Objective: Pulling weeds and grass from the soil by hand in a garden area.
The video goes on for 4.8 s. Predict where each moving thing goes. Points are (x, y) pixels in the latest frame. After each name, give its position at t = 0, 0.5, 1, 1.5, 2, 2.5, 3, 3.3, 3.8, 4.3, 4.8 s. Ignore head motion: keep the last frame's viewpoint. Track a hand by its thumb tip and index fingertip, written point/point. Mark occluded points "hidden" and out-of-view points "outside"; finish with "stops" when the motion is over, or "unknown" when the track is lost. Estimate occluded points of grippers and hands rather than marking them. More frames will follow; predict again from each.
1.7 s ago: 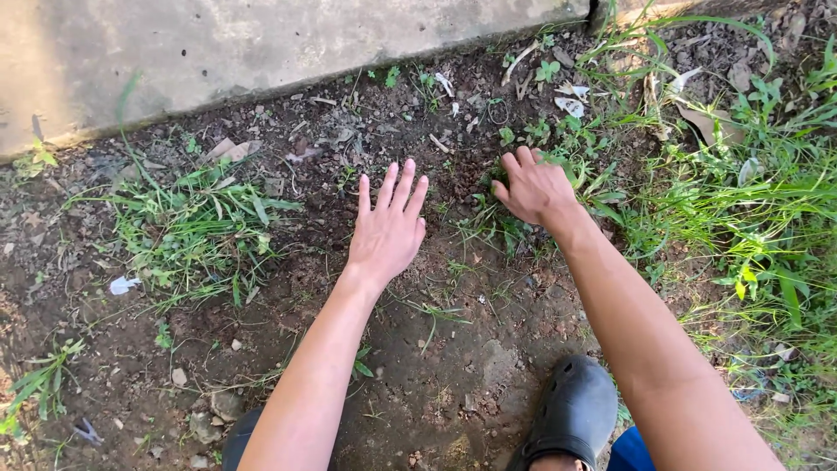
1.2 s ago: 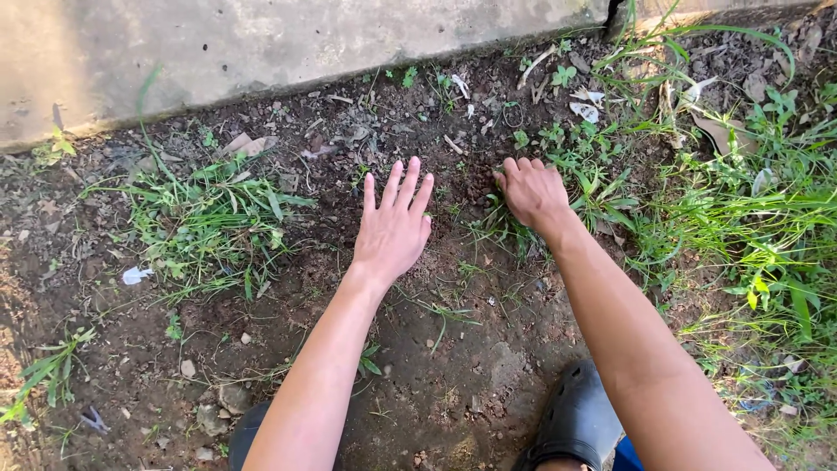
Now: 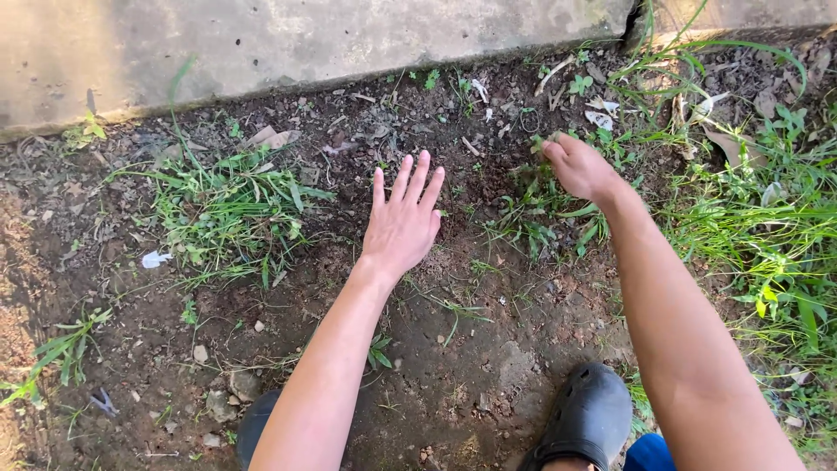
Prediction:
leafy weed tuft with roots: (538, 160) (539, 127) (517, 108) (523, 114) (515, 195) (536, 60) (473, 193) (482, 205) hidden hidden hidden
small bright green sprig: hidden hidden hidden hidden hidden hidden hidden hidden hidden (390, 174) (299, 111)
left hand: (435, 212)/(437, 168) (422, 210)/(422, 166) (407, 213)/(402, 169) (402, 214)/(395, 169) (380, 220)/(370, 176) (353, 216)/(336, 170) (346, 220)/(327, 174) (341, 225)/(322, 180) (289, 228)/(235, 189) (298, 243)/(261, 202) (315, 242)/(274, 198)
right hand: (544, 143)/(550, 161) (533, 127)/(547, 136) (525, 120)/(524, 126) (529, 111)/(535, 115) (528, 192)/(524, 194) (574, 60)/(562, 68) (508, 189)/(502, 195) (489, 199)/(491, 197) (343, 174)/(337, 161) (397, 188)/(390, 176) (357, 163)/(332, 122)

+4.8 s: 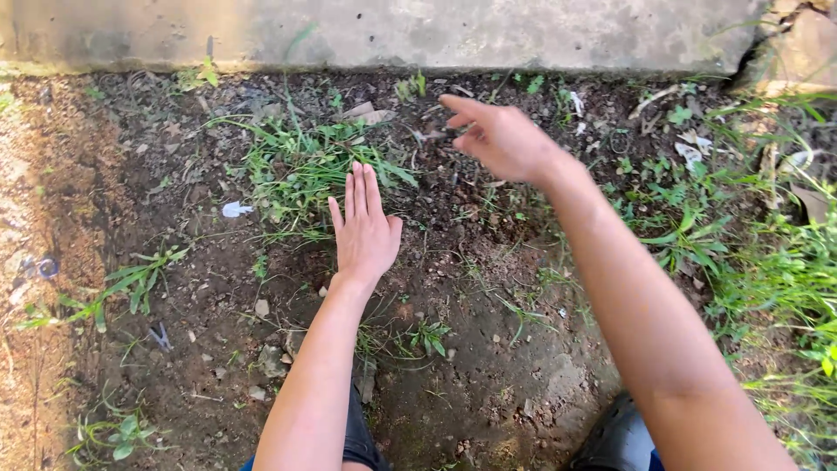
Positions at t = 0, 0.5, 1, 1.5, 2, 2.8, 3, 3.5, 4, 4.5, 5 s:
small bright green sprig: (412, 86) (393, 111) stops
low narrow-leaved weed: (604, 246) (604, 246) (584, 242) (580, 234) (576, 228) (577, 227) (589, 225) (612, 190) (500, 150) (336, 121) hidden
left hand: (392, 216)/(363, 166) (480, 216)/(491, 166) (514, 224)/(533, 177) (517, 225)/(536, 180) (515, 224)/(531, 179) (509, 219)/(525, 175) (512, 218)/(528, 174) (488, 210)/(501, 164) (369, 192)/(352, 132) (292, 216)/(248, 167) (396, 200)/(380, 145)
right hand: (460, 144)/(443, 101) (580, 202)/(595, 177) (572, 228)/(589, 225) (583, 210)/(582, 232) (561, 209)/(585, 221) (573, 226)/(582, 231) (587, 226)/(590, 235) (596, 199)/(598, 214) (485, 161)/(490, 170) (342, 152)/(348, 99) (441, 192)/(444, 126)

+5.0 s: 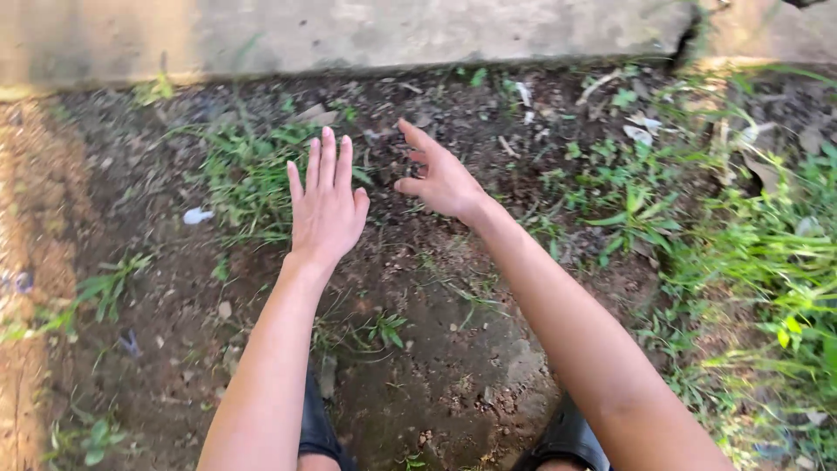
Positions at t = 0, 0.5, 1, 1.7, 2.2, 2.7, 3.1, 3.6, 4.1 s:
small round-leaved weed: (573, 150) (573, 150) (570, 144) (587, 129) (523, 182) (514, 116) (545, 98) (499, 155) (539, 205)
left hand: (361, 194)/(341, 139) (481, 178)/(492, 128) (489, 172)/(498, 126) (438, 177)/(443, 128) (383, 200)/(372, 153) (375, 210)/(363, 165) (395, 205)/(382, 159) (396, 203)/(382, 156) (436, 207)/(435, 160)
right hand: (404, 184)/(404, 118) (541, 167)/(546, 140) (558, 150)/(559, 141) (584, 130)/(586, 130) (522, 184)/(518, 178) (528, 129)/(519, 130) (538, 121)/(534, 115) (497, 162)/(496, 159) (519, 214)/(550, 207)

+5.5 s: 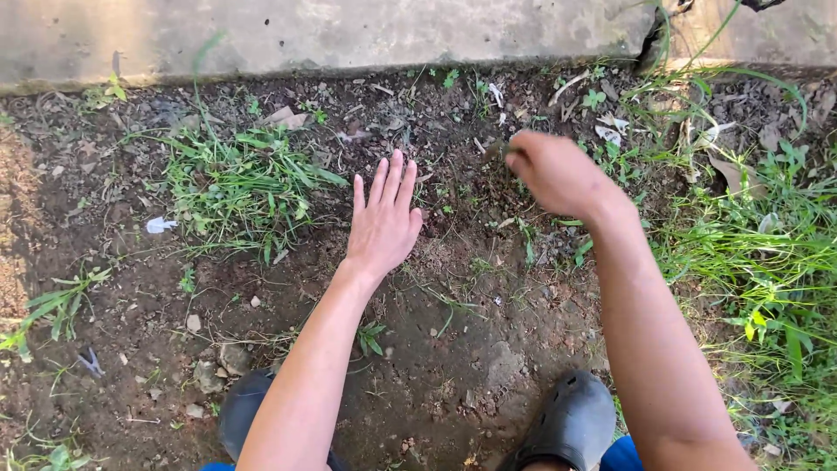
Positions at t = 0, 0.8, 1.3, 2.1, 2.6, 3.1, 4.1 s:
small round-leaved weed: (502, 150) (547, 94) (505, 183) hidden hidden hidden hidden
left hand: (417, 210)/(410, 162) (418, 210)/(408, 161) (358, 202)/(351, 155) (274, 249)/(244, 202) (371, 236)/(362, 189) (381, 233)/(375, 188) (368, 240)/(360, 194)
right hand: (507, 163)/(514, 166) (546, 116)/(551, 115) (509, 185)/(511, 181) (386, 170)/(383, 140) (444, 215)/(450, 208) (455, 207)/(460, 213) (443, 196)/(442, 192)

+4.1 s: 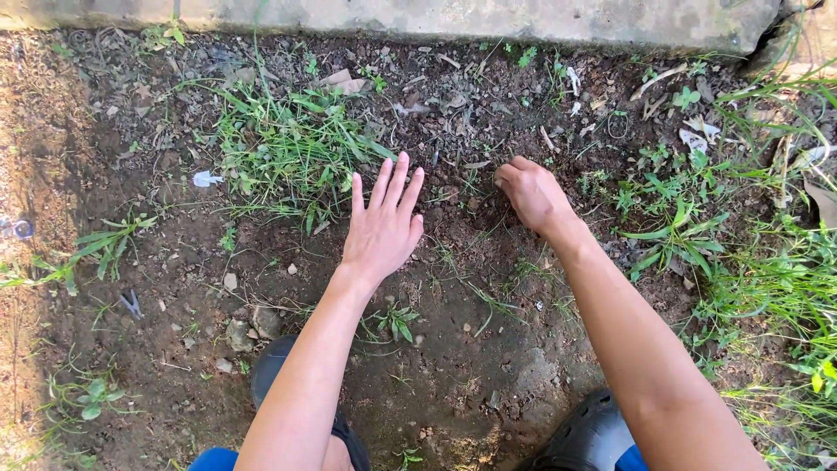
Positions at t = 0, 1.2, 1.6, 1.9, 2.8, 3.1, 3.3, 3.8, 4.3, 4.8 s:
long-leaved weed clump with soil-covered roots: (676, 237) (676, 237) (700, 233) (669, 222) (688, 204) (723, 144) (725, 106) (605, 183) (756, 38) (609, 184)
left hand: (417, 216)/(417, 166) (514, 211)/(527, 159) (567, 202)/(588, 154) (566, 201)/(588, 154) (548, 195)/(569, 144) (513, 185)/(522, 130) (500, 185)/(505, 132) (490, 193)/(494, 143) (487, 186)/(485, 133) (488, 189)/(485, 138)
right hand: (501, 180)/(501, 177) (622, 194)/(654, 161) (636, 200)/(662, 195) (634, 198)/(649, 213) (678, 191)/(684, 203) (726, 107)/(728, 116) (721, 95)/(699, 116) (596, 183)/(603, 191) (801, 23)/(761, 45) (608, 193)/(616, 195)

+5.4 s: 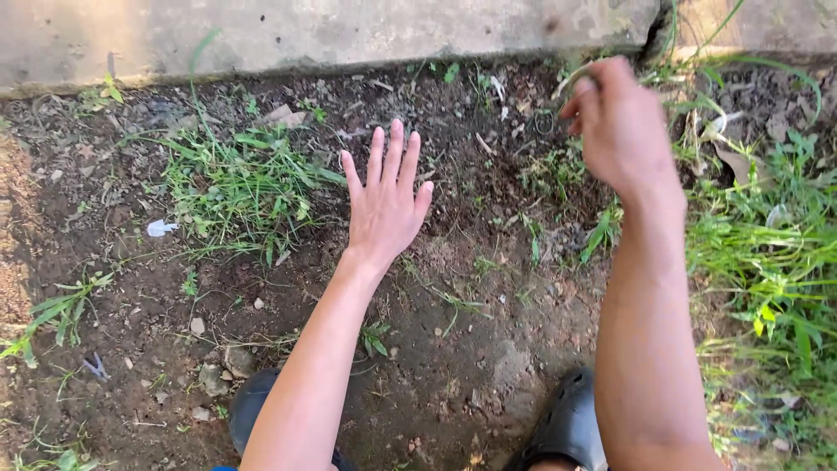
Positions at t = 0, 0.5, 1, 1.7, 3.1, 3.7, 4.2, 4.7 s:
long-leaved weed clump with soil-covered roots: (575, 94) (539, 184) (591, 98) (528, 186) (411, 121) (265, 175) hidden hidden
left hand: (429, 187)/(414, 135) (441, 186)/(428, 138) (438, 186)/(425, 138) (438, 195)/(426, 150) (294, 208)/(241, 164) (248, 210)/(187, 175) (420, 201)/(417, 146) (452, 210)/(454, 162)
right hand: (581, 88)/(576, 89) (541, 192)/(546, 196) (604, 98)/(597, 111) (522, 203)/(546, 186) (423, 124)/(426, 123) (366, 102)/(384, 109) (520, 149)/(521, 99) (516, 185)/(540, 172)

